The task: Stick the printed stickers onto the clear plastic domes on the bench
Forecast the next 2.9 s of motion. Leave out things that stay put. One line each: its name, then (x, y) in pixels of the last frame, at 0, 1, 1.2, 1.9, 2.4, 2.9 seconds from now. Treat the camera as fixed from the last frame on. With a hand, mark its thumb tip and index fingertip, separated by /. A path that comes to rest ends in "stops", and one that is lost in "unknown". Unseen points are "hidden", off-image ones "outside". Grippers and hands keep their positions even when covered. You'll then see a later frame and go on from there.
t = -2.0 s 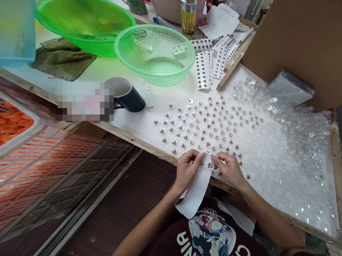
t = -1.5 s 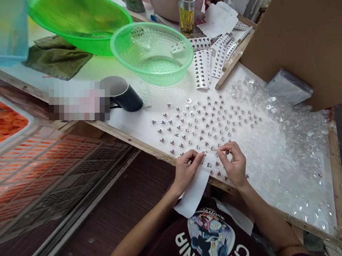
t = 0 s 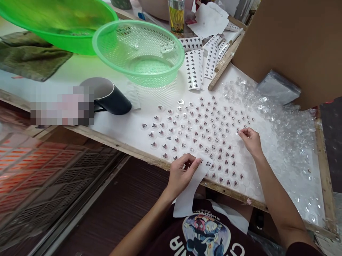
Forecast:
small printed sticker: hidden hidden (206, 159) (227, 140) (229, 138) (241, 140)
right hand: (239, 131)/(241, 133) (206, 162)/(207, 164) (207, 161)/(206, 160) (227, 141)/(235, 132) (230, 138)/(232, 130) (241, 139)/(241, 140)

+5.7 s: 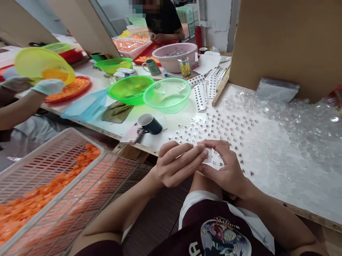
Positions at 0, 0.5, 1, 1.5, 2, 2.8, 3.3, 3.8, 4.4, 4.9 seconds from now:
full printed sticker strip: (207, 156) (203, 180) (208, 178) (213, 175) (216, 177) (216, 177) (215, 177) (215, 176) (213, 177) (216, 176)
small printed sticker: hidden hidden hidden hidden (220, 162) (249, 134) (251, 131) (251, 131) hidden hidden
left hand: (198, 161)/(200, 155) (206, 164)/(212, 155) (210, 160)/(205, 167) (215, 162)/(214, 163) (219, 165)/(214, 172) (214, 165)/(214, 168) (215, 166)/(214, 169) (214, 164)/(214, 168) (215, 157)/(217, 154) (220, 161)/(220, 163)
right hand: (198, 162)/(198, 146) (212, 162)/(210, 163) (217, 162)/(217, 164) (223, 159)/(225, 152) (223, 162)/(229, 152) (250, 133)/(255, 125) (252, 131)/(254, 125) (252, 131)/(252, 132) (211, 168)/(208, 158) (222, 160)/(224, 164)

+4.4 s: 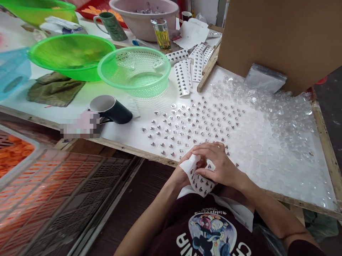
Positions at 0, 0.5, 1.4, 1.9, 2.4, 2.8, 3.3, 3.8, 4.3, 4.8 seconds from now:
full printed sticker strip: (199, 177) (203, 175) (204, 174) (204, 167) (204, 166) (205, 166) (204, 165) (205, 168) (210, 169) (208, 170)
small printed sticker: hidden hidden (207, 153) (246, 117) (242, 119) (249, 115) hidden hidden hidden hidden
small printed sticker: hidden hidden hidden hidden hidden hidden hidden hidden (220, 149) (239, 122)
left hand: (201, 154)/(203, 150) (208, 159)/(206, 160) (206, 157)/(200, 166) (204, 158)/(200, 165) (204, 157)/(201, 165) (204, 158)/(201, 166) (204, 157)/(199, 165) (206, 156)/(204, 164) stops
right hand: (197, 167)/(194, 156) (209, 157)/(212, 160) (208, 153)/(212, 142) (247, 116)/(255, 109) (243, 119)/(245, 111) (249, 114)/(249, 116) (246, 115)/(248, 113) (212, 156)/(214, 159) (219, 151)/(219, 151) (239, 122)/(248, 115)

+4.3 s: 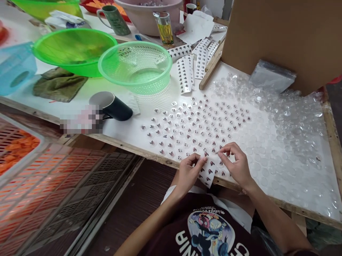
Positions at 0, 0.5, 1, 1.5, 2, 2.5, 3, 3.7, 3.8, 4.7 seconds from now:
small printed sticker: (218, 152) (241, 123) (255, 113) (264, 108) (259, 114) (260, 114) (260, 114) (260, 114) (260, 114) hidden
small printed sticker: hidden hidden hidden hidden hidden hidden hidden (216, 150) (237, 134) (260, 119)
right hand: (218, 153)/(218, 153) (241, 124)/(250, 116) (255, 113)/(263, 107) (261, 109)/(263, 107) (259, 114)/(261, 114) (212, 153)/(214, 149) (214, 160)/(214, 162) (221, 149)/(228, 139) (241, 133)/(250, 125) (260, 119)/(264, 111)

